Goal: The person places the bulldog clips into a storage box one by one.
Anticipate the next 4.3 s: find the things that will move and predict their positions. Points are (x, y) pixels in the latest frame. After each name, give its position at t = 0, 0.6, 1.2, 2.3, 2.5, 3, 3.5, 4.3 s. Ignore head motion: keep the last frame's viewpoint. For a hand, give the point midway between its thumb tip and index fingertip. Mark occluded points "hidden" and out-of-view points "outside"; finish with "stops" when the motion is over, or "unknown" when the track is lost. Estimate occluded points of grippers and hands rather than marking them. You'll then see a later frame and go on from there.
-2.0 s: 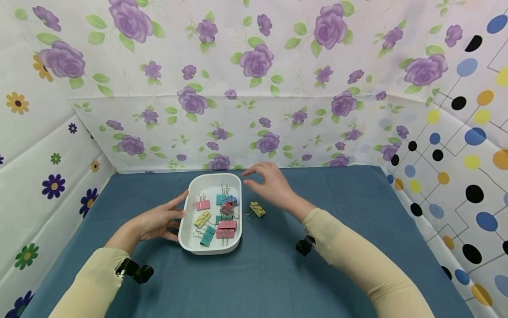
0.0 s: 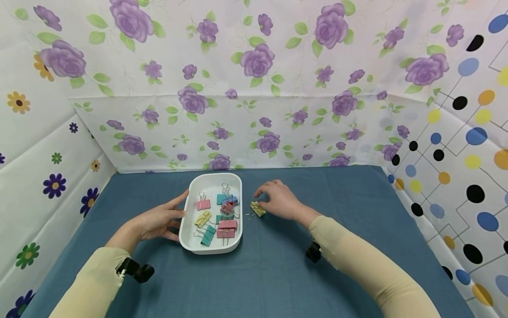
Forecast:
yellow bulldog clip: (258, 209) (256, 209) (256, 209) (260, 209) (262, 207) (265, 202) (264, 194) (263, 182)
right hand: (253, 200) (252, 205) (250, 206) (254, 204) (256, 202) (259, 197) (259, 189) (259, 178)

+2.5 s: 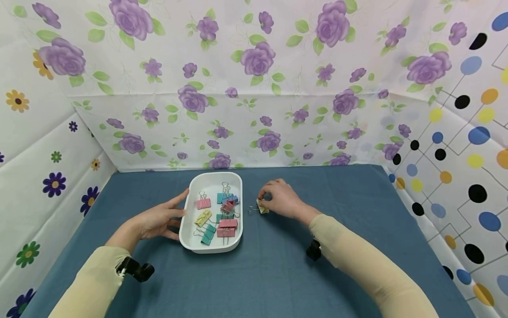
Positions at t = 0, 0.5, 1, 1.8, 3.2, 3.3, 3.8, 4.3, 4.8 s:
yellow bulldog clip: (263, 207) (265, 201) (264, 193) (263, 181) (248, 172) (247, 172) (238, 176) (231, 179) (225, 183)
right hand: (256, 201) (260, 196) (260, 188) (260, 177) (245, 166) (244, 167) (234, 170) (226, 173) (220, 178)

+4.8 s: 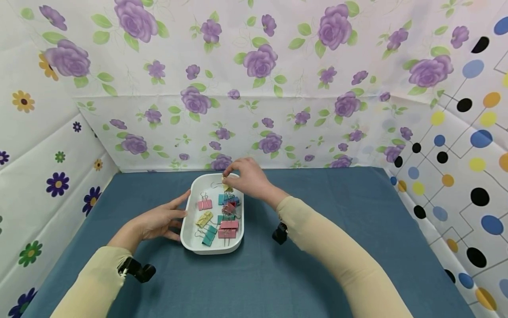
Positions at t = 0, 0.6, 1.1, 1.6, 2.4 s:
yellow bulldog clip: (227, 184) (220, 191) (215, 202) stops
right hand: (222, 179) (215, 185) (213, 185) (219, 182) unknown

